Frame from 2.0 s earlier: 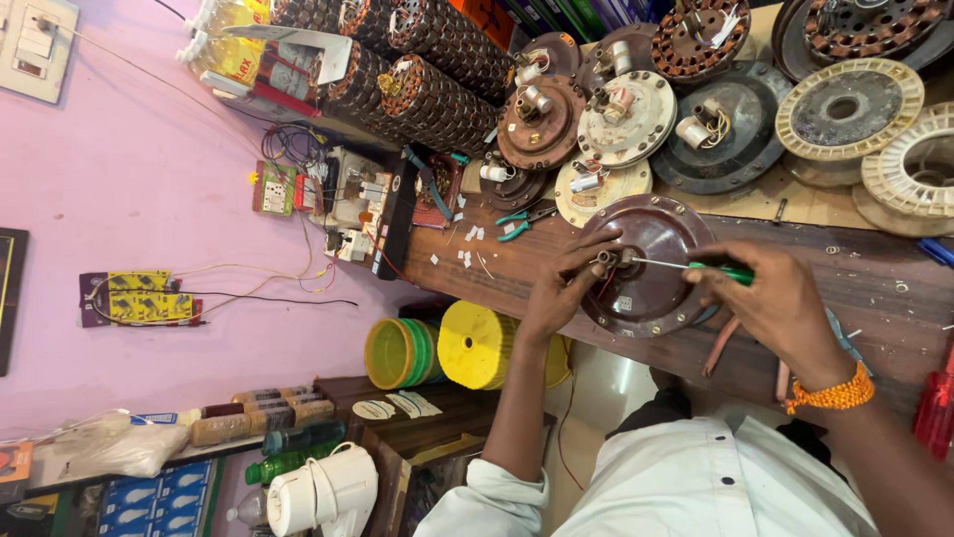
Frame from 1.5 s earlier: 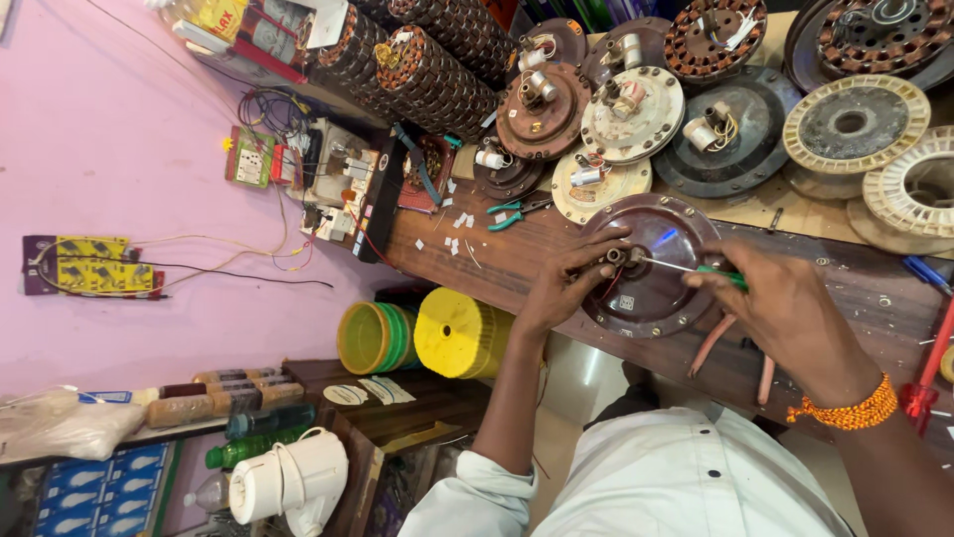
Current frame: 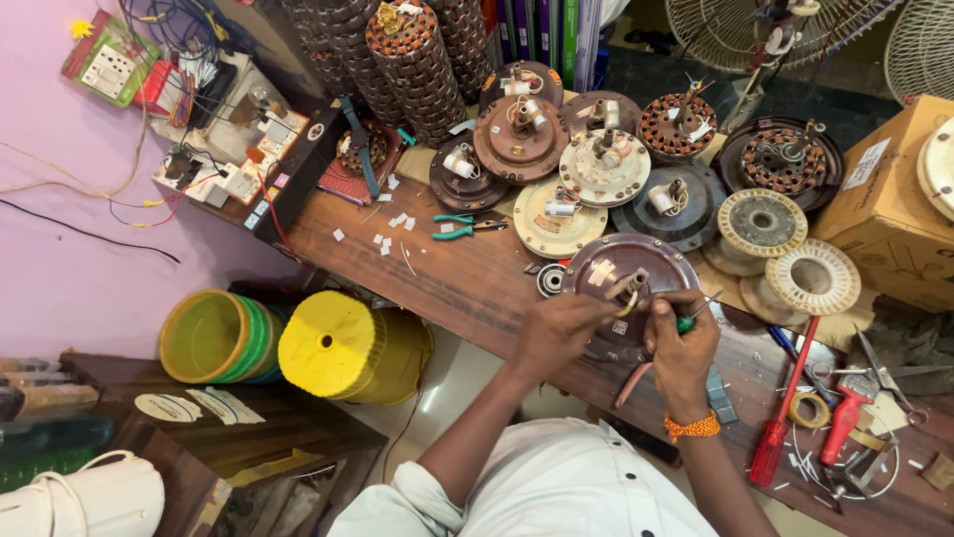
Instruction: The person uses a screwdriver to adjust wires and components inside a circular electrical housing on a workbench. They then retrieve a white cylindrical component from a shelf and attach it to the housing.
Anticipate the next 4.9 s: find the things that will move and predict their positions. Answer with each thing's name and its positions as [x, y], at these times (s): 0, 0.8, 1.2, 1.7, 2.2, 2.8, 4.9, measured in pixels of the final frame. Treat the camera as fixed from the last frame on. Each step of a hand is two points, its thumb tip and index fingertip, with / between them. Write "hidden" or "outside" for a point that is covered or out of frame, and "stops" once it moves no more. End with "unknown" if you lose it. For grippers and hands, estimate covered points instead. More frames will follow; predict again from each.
green-handled screwdriver: [684, 322] [661, 314] [650, 329] [653, 334] [662, 328] [662, 330] [647, 315]
yellow sleeved lead wire: [629, 304] [634, 283] [624, 295] [624, 300] [625, 300] [627, 298] hidden
left hand: [602, 318]/[614, 305] [637, 289]/[628, 286] [616, 299]/[607, 295] [612, 311]/[609, 299] [617, 307]/[620, 291] [623, 305]/[620, 295] [606, 300]/[608, 280]
right hand: [657, 299]/[658, 305] [630, 299]/[640, 288] [618, 313]/[628, 299] [622, 316]/[637, 302] [631, 308]/[639, 304] [626, 314]/[638, 305] [627, 301]/[626, 292]

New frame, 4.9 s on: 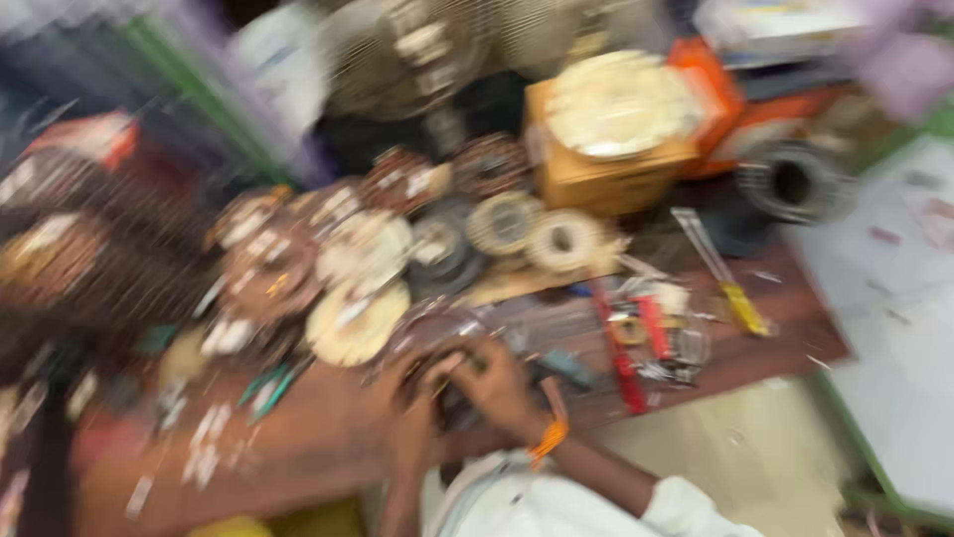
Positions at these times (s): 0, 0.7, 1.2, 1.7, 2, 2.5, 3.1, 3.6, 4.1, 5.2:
green-handled screwdriver: [475, 359] [464, 363] [495, 352] [495, 350] [490, 348] [498, 360] [492, 360] [490, 355] [489, 351] [611, 338]
yellow sleeved lead wire: hidden [438, 388] [470, 371] [469, 373] [467, 369] [436, 384] stops
left hand: [437, 371]/[428, 352] [417, 359]/[409, 344] [447, 358]/[441, 345] [450, 354]/[446, 348] [451, 359]/[432, 333] [424, 367]/[417, 349] [420, 363]/[417, 352] [422, 364]/[420, 351] [423, 364]/[421, 350] [463, 363]/[443, 338]
right hand: [451, 362]/[447, 352] [439, 360]/[439, 352] [460, 352]/[469, 332] [458, 349]/[466, 334] [457, 345]/[461, 336] [464, 361]/[463, 355] [460, 365]/[460, 358] [456, 359]/[456, 351] [457, 356]/[456, 350] [596, 363]/[602, 307]

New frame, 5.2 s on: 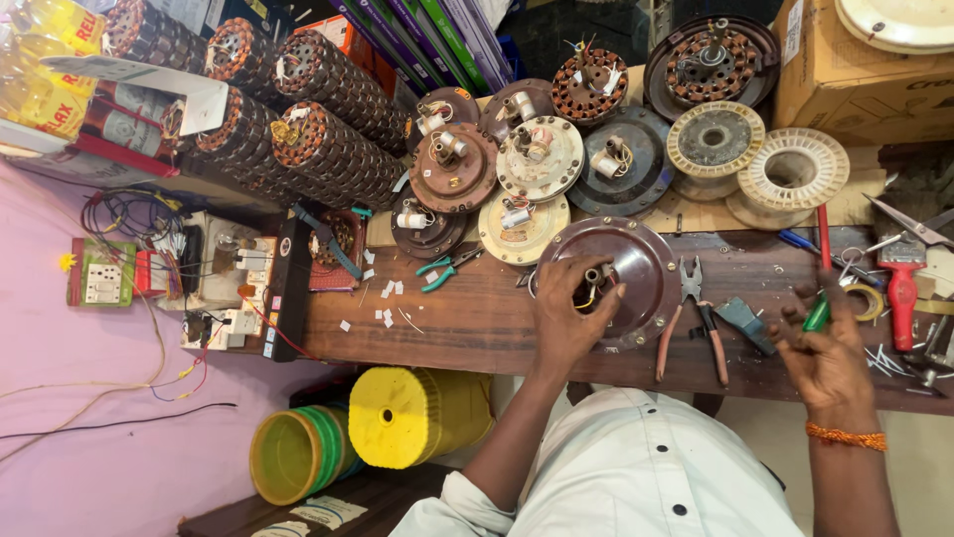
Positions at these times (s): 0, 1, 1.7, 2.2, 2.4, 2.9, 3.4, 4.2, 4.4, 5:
green-handled screwdriver: [821, 306] [753, 264] [671, 274] [666, 281] [666, 283] [666, 276] [671, 274] [674, 269] stops
yellow sleeved lead wire: [587, 300] [577, 302] [571, 302] [569, 302] [569, 301] [568, 301] [574, 301] stops
left hand: [620, 289]/[605, 259] [615, 290]/[599, 262] [598, 288]/[596, 266] stops
right hand: [787, 329]/[821, 264] [769, 265]/[789, 241] [670, 274]/[707, 251] [668, 281]/[703, 268] [664, 283]/[701, 272] [663, 284]/[694, 242] [669, 271]/[698, 230] [667, 263]/[701, 219] [670, 263]/[704, 214] [672, 268]/[710, 216]

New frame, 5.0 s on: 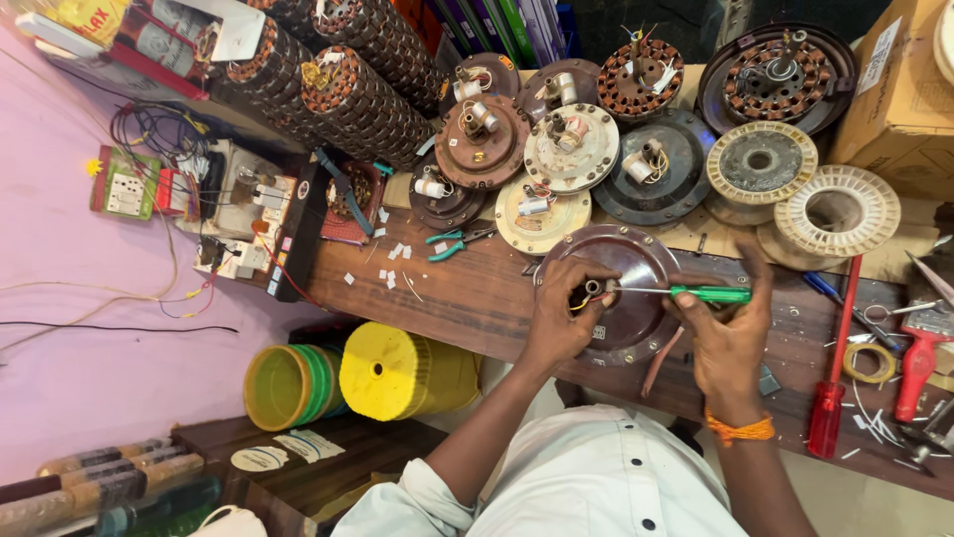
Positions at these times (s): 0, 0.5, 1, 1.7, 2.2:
green-handled screwdriver: [686, 292] [692, 287] [825, 338] [789, 396] [781, 380]
yellow sleeved lead wire: [580, 304] [588, 299] [602, 306] [614, 318] [593, 317]
left hand: [605, 299]/[611, 275] [619, 292]/[618, 270] [584, 323]/[577, 309] [609, 342]/[604, 339] [586, 354]/[575, 355]
right hand: [680, 292]/[734, 245] [696, 281]/[730, 253] [874, 334]/[843, 330] [800, 353]/[802, 346] [758, 366]/[755, 356]

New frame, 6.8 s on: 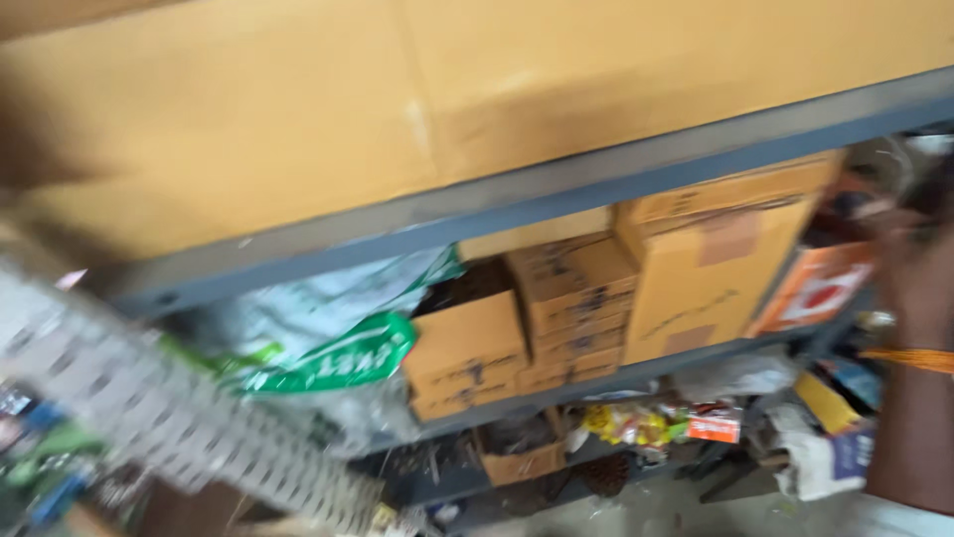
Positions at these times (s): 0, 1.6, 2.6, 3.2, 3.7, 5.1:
small brown cardboard box: [465, 336] [465, 336] [465, 336] [465, 336] [465, 336] [478, 320]
small brown cardboard box: [574, 280] [565, 274] [559, 267] stops
green and white plastic bag: [320, 331] [320, 331] [363, 313] [367, 304] [290, 330] [297, 338]
right hand: [851, 231]/[871, 217] [569, 230]/[595, 197] [578, 228]/[592, 204] [437, 195]/[450, 162] [366, 243]/[379, 207] [656, 296]/[647, 283]

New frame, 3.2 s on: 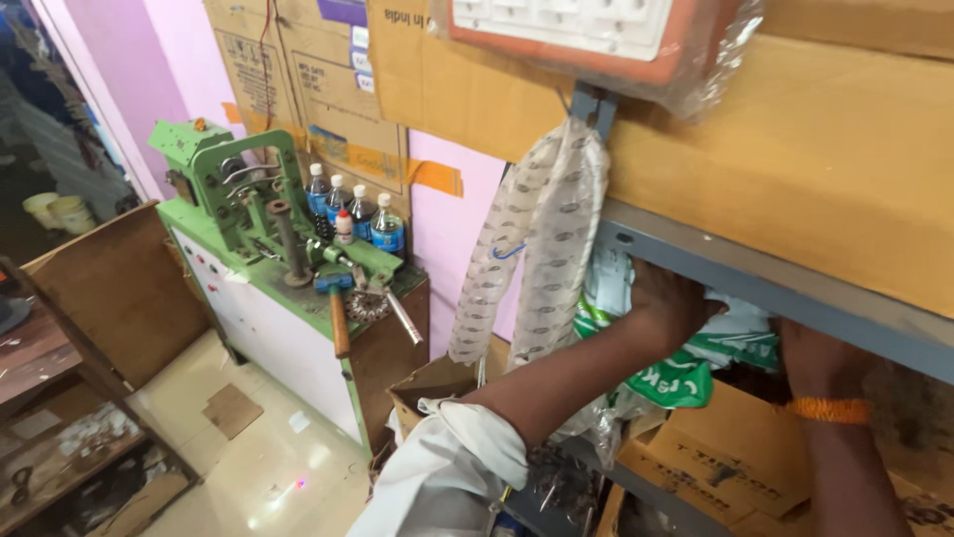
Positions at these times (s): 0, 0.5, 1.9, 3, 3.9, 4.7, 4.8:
white cylindrical capacitor: hidden hidden hidden [893, 420] outside outside outside
small brown cardboard box: [730, 455] [730, 455] [744, 427] [753, 443] [736, 438] stops
small brown cardboard box: [924, 464] [924, 464] [924, 464] [924, 497] [934, 487] [899, 481] [895, 478]
green and white plastic bag: [671, 336] [634, 313] [648, 326] stops
left hand: [730, 309]/[702, 247] [697, 393]/[685, 341] [782, 424]/[798, 386] [742, 504]/[748, 482] [802, 464]/[793, 384] [802, 440]/[842, 435] [731, 371]/[773, 358]
right hand: [780, 291]/[822, 274] [693, 287]/[731, 267] outside outside outside outside/[860, 527] outside/[777, 512]

